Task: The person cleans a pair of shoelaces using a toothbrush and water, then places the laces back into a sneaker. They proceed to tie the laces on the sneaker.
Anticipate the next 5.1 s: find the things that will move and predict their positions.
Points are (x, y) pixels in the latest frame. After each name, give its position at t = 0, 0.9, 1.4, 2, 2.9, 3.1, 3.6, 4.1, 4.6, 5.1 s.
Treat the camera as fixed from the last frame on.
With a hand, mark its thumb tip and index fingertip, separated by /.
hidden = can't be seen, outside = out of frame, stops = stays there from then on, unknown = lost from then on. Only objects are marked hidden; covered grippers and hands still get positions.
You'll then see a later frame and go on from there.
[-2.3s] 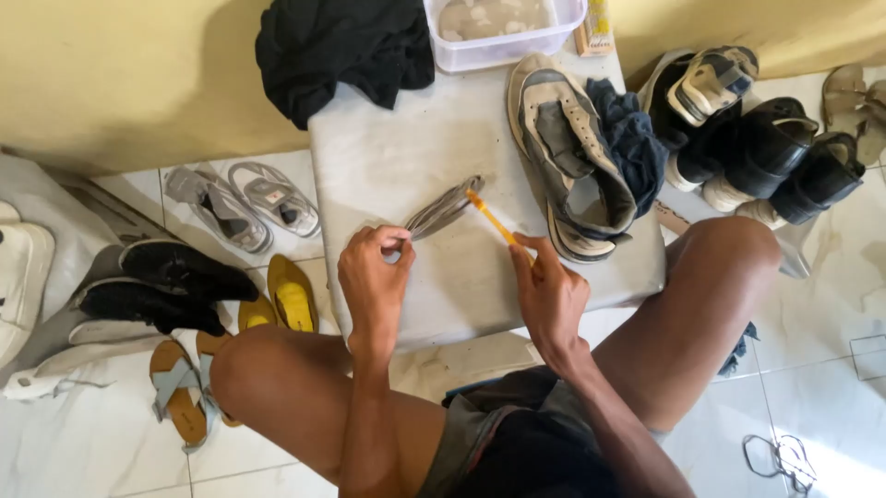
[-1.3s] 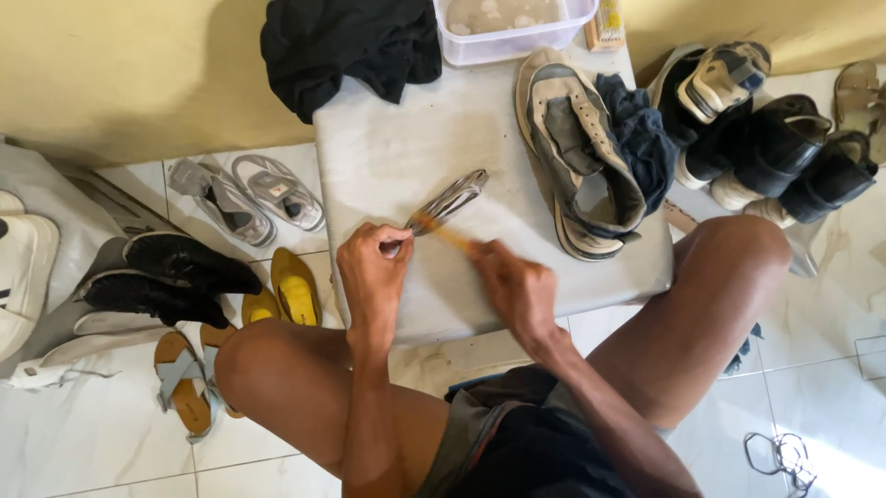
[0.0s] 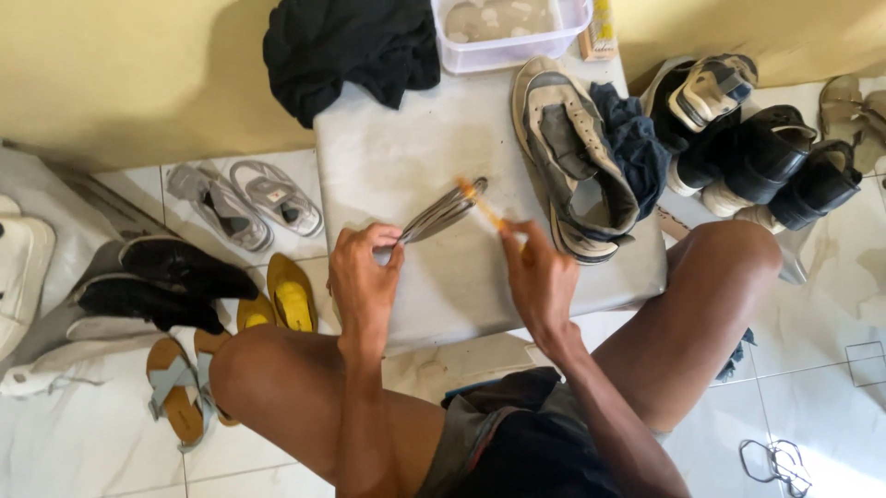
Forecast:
orange toothbrush: (490, 213) (432, 193) (446, 185) (444, 178) (451, 175) (458, 170) (601, 24) (548, 14) (557, 11) (574, 21)
left hand: (404, 251)/(402, 240) (403, 246)/(408, 230) (409, 241)/(414, 221) (405, 243)/(410, 234) (431, 246)/(419, 222) (417, 240)/(424, 223) (416, 253)/(423, 232) (417, 249)/(421, 227) (426, 241)/(426, 228) (425, 235)/(424, 229)
right hand: (502, 234)/(505, 232) (464, 224)/(469, 209) (468, 225)/(481, 203) (469, 223)/(482, 209) (480, 221)/(495, 207) (473, 218)/(496, 207) (622, 26)/(605, 34) outside/(581, 12) (587, 14)/(592, 13) (593, 37)/(596, 28)

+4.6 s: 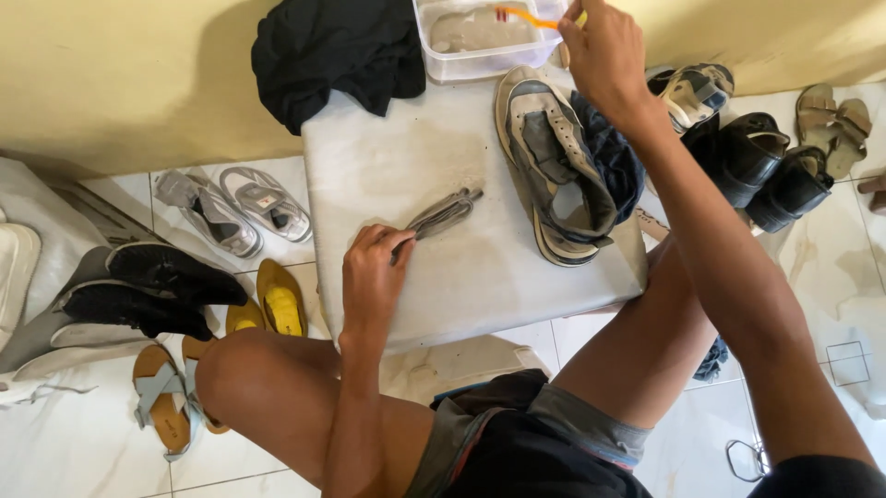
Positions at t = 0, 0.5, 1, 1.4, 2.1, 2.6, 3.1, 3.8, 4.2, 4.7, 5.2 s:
orange toothbrush: (537, 21) (554, 30) (564, 30) (565, 34) (523, 128) (464, 224) (457, 206) (470, 203) (469, 210) (454, 226) (465, 221)
right hand: (566, 23)/(570, 22) (572, 46)/(575, 37) (583, 48)/(582, 29) (582, 51)/(581, 36) (561, 183)/(553, 164) (489, 251)/(482, 253) (483, 225)/(476, 231) (491, 224)/(486, 231) (490, 233)/(480, 237) (476, 246)/(473, 253) (483, 244)/(478, 248)

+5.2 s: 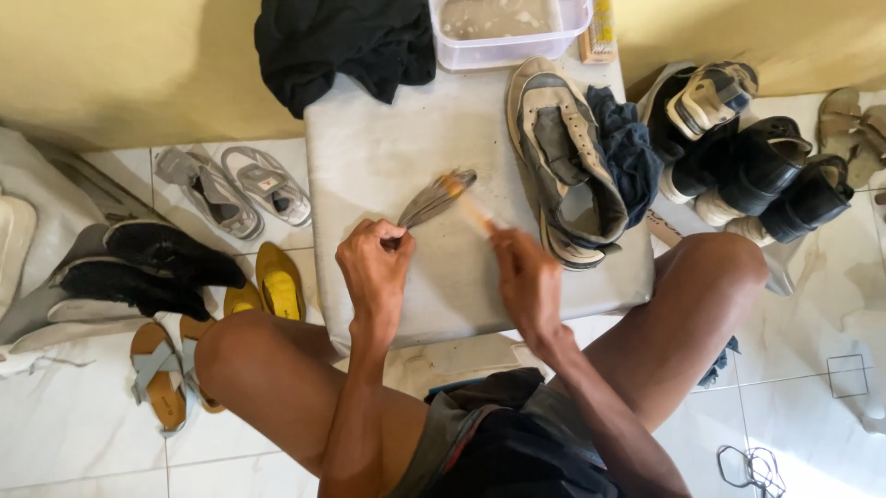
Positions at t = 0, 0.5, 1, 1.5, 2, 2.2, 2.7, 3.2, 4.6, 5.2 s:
orange toothbrush: (476, 214) (465, 219) (477, 210) (459, 220) (475, 208) (482, 206) (470, 223) (470, 212) (468, 219) (457, 224)
left hand: (404, 238)/(406, 235) (404, 238)/(407, 239) (406, 238)/(408, 236) (408, 240)/(407, 241) (407, 242)/(408, 242) (407, 241)/(406, 242) (403, 247)/(400, 249) (400, 249)/(397, 251) (432, 209)/(430, 200) (423, 207)/(420, 203)

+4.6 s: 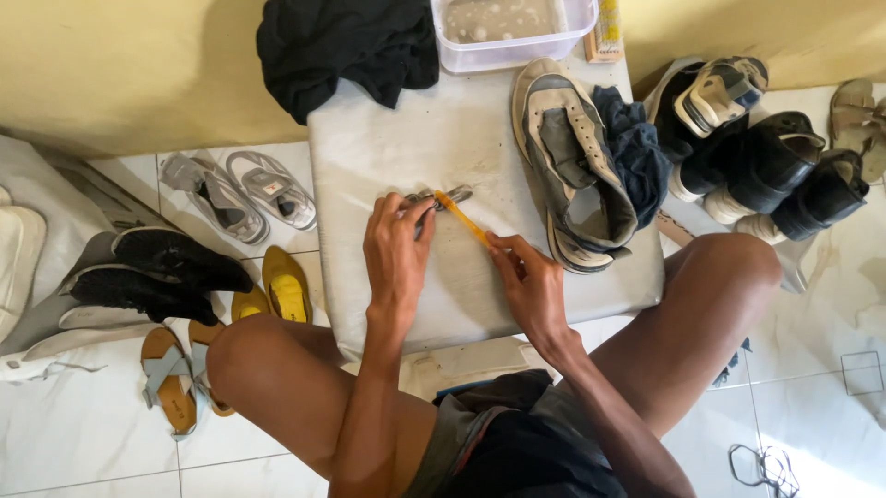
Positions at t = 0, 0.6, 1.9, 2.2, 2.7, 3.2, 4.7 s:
orange toothbrush: (469, 224) (459, 230) (484, 213) (477, 218) (461, 225) (454, 230) (468, 236)
left hand: (433, 214)/(431, 206) (424, 213)/(421, 209) (425, 206)/(422, 203) (425, 207)/(421, 204) (429, 208)/(424, 200) (401, 250)/(395, 247) (414, 240)/(421, 235)
right hand: (493, 251)/(487, 244) (479, 249)/(474, 251) (501, 239)/(494, 233) (496, 242)/(490, 239) (486, 250)/(477, 246) (477, 253)/(471, 246) (493, 261)/(487, 262)

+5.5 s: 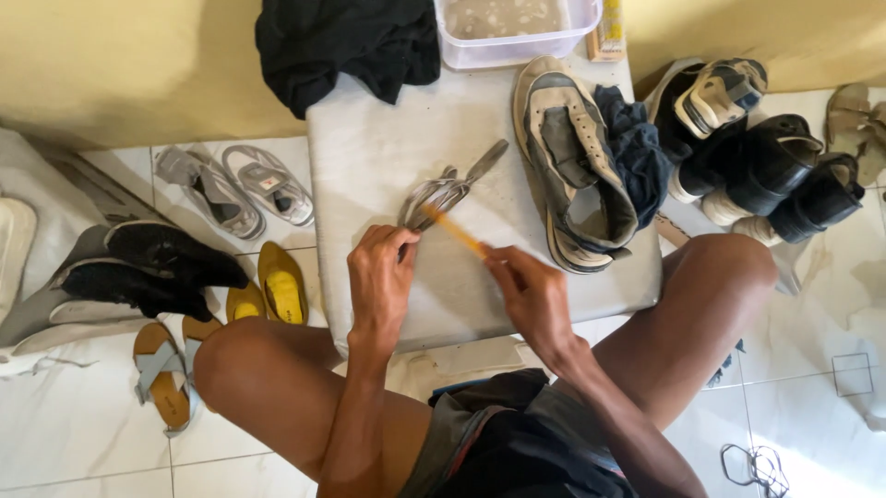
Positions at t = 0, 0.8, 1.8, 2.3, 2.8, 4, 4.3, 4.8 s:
orange toothbrush: (462, 237) (479, 219) (477, 210) (457, 242) (480, 223) (456, 236) (459, 236) (451, 244)
left hand: (417, 238)/(420, 239) (419, 241)/(425, 247) (415, 242)/(420, 247) (412, 242)/(416, 245) (411, 239)/(415, 242) (402, 246)/(418, 213) (411, 248)/(431, 243) (420, 240)/(413, 240)
right hand: (486, 262)/(480, 259) (495, 243)/(492, 241) (495, 232)/(490, 229) (476, 261)/(475, 267) (498, 245)/(488, 243) (484, 259)/(477, 254) (485, 258)/(477, 253) (476, 265)/(469, 258)

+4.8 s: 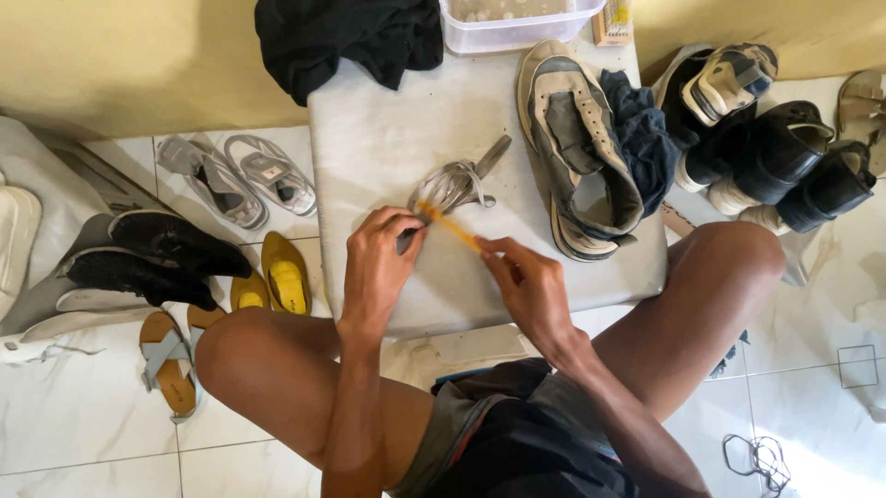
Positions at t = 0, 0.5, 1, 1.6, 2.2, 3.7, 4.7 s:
orange toothbrush: (458, 232) (476, 215) (448, 234) (461, 225) (451, 238) (498, 224) (578, 2)
left hand: (427, 228)/(420, 229) (420, 226)/(416, 235) (417, 229)/(413, 241) (418, 234)/(417, 245) (420, 233)/(415, 243) (404, 229)/(411, 235) (438, 222)/(426, 184)
right hand: (484, 254)/(477, 247) (499, 238)/(491, 233) (471, 249)/(461, 246) (483, 243)/(477, 239) (475, 256)/(469, 257) (516, 247)/(508, 239) (588, 9)/outside

